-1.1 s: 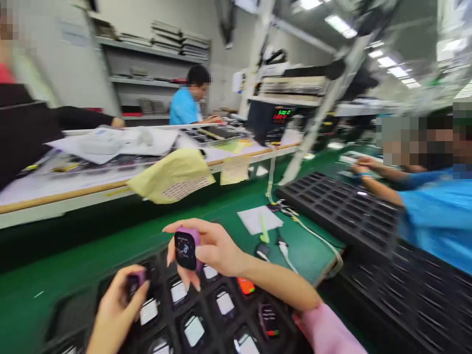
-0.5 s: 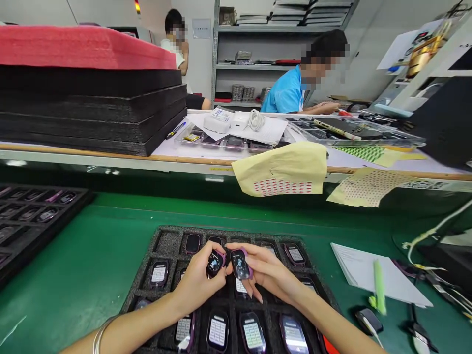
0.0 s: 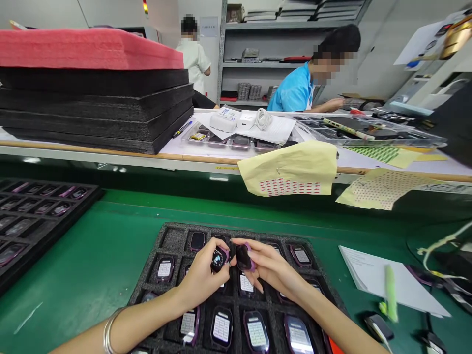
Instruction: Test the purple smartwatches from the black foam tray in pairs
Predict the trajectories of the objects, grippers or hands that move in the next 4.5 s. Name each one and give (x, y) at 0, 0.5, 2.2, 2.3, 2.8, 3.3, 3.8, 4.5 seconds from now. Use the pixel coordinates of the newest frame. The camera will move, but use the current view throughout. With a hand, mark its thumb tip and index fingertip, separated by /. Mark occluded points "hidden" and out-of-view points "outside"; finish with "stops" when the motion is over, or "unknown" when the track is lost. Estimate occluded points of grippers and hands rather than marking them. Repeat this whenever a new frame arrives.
left hand: (224, 264)/(229, 252) (225, 266)/(228, 256) (228, 259)/(228, 245) (227, 261)/(228, 249) (224, 261)/(228, 251) (223, 259)/(227, 250) (224, 258)/(225, 246) (216, 256)/(220, 242)

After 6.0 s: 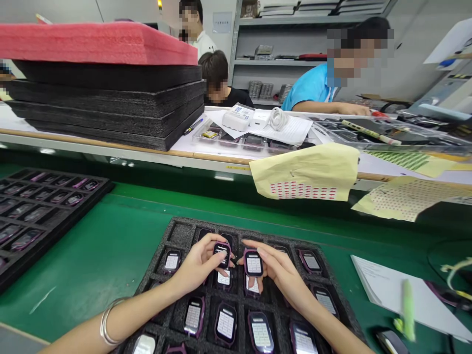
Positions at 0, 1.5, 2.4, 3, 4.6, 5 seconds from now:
purple smartwatch: (221, 256) (180, 229) stops
purple smartwatch: (253, 263) (257, 245) stops
purple smartwatch: (204, 234) (204, 234) (204, 234) (204, 234) (231, 223) (216, 241)
purple smartwatch: (226, 238) (226, 238) (226, 238) (226, 238) hidden (253, 244)
left hand: (226, 251)/(226, 243) (193, 283)/(191, 261) (199, 281)/(201, 256) (192, 283)/(194, 246) (222, 237)/(230, 215) (225, 259)/(224, 227)
right hand: (256, 248)/(242, 241) (202, 306)/(187, 275) (218, 267)/(205, 246) (205, 316)/(191, 267) unknown

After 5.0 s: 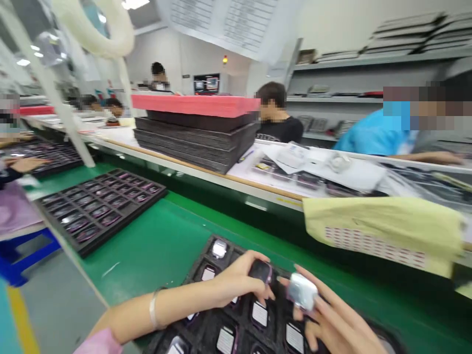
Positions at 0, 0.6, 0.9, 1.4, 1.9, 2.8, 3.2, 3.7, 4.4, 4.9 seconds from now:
purple smartwatch: (260, 273) (266, 295) (263, 299) (259, 298) (258, 301) (257, 299) (256, 298) (256, 291) (261, 293) (262, 296)
purple smartwatch: (302, 292) (305, 324) (303, 325) (297, 320) (298, 320) (301, 322) (304, 326) (296, 319) (297, 315) (298, 320)
left hand: (270, 296)/(269, 261) (273, 309)/(278, 289) (268, 309)/(275, 287) (264, 309)/(272, 285) (264, 310)/(271, 288) (263, 311)/(270, 292) (262, 311)/(269, 291) (264, 310)/(268, 278) (259, 299)/(268, 280) (268, 300)/(270, 284)
right hand: (315, 297)/(299, 269) (313, 324)/(289, 290) (310, 323)/(287, 288) (306, 325)/(283, 288) (304, 324)/(284, 289) (306, 322)/(288, 291) (307, 327)/(288, 295) (301, 321)/(282, 291) (295, 319)/(284, 283) (293, 314)/(283, 288)

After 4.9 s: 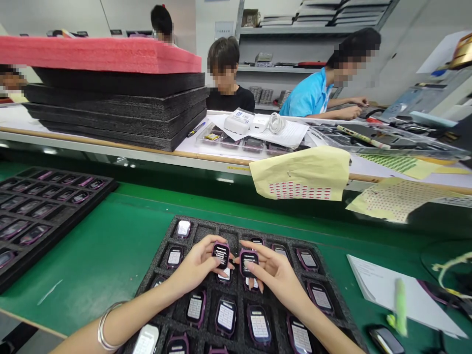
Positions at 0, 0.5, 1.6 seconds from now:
purple smartwatch: (249, 264) (251, 262) (260, 280)
left hand: (226, 257)/(228, 243) (221, 251)/(227, 243) (217, 260)/(226, 241)
right hand: (245, 261)/(239, 241) (252, 251)/(242, 240) (258, 270)/(246, 250)

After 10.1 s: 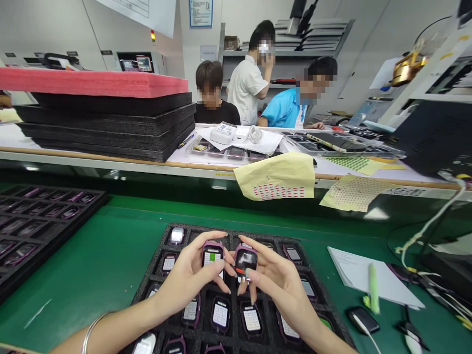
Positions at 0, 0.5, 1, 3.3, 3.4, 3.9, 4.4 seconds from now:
purple smartwatch: (177, 235) (177, 235) (177, 235) (215, 244) (231, 254) (224, 257) (224, 263)
purple smartwatch: (212, 258) (213, 260) (212, 257) hidden (202, 238) stops
purple smartwatch: (246, 262) (247, 266) (246, 264) (238, 257) hidden hidden hidden
left hand: (225, 260)/(228, 233) (225, 263)/(228, 236) (226, 266)/(226, 234) (220, 250)/(223, 238) (226, 257)/(232, 244) (228, 258)/(234, 242) (228, 275)/(234, 242)
right hand: (247, 271)/(241, 236) (251, 266)/(241, 240) (249, 276)/(242, 237) (258, 275)/(258, 240) (258, 271)/(257, 238) (266, 248)/(253, 241) (263, 257)/(253, 240)

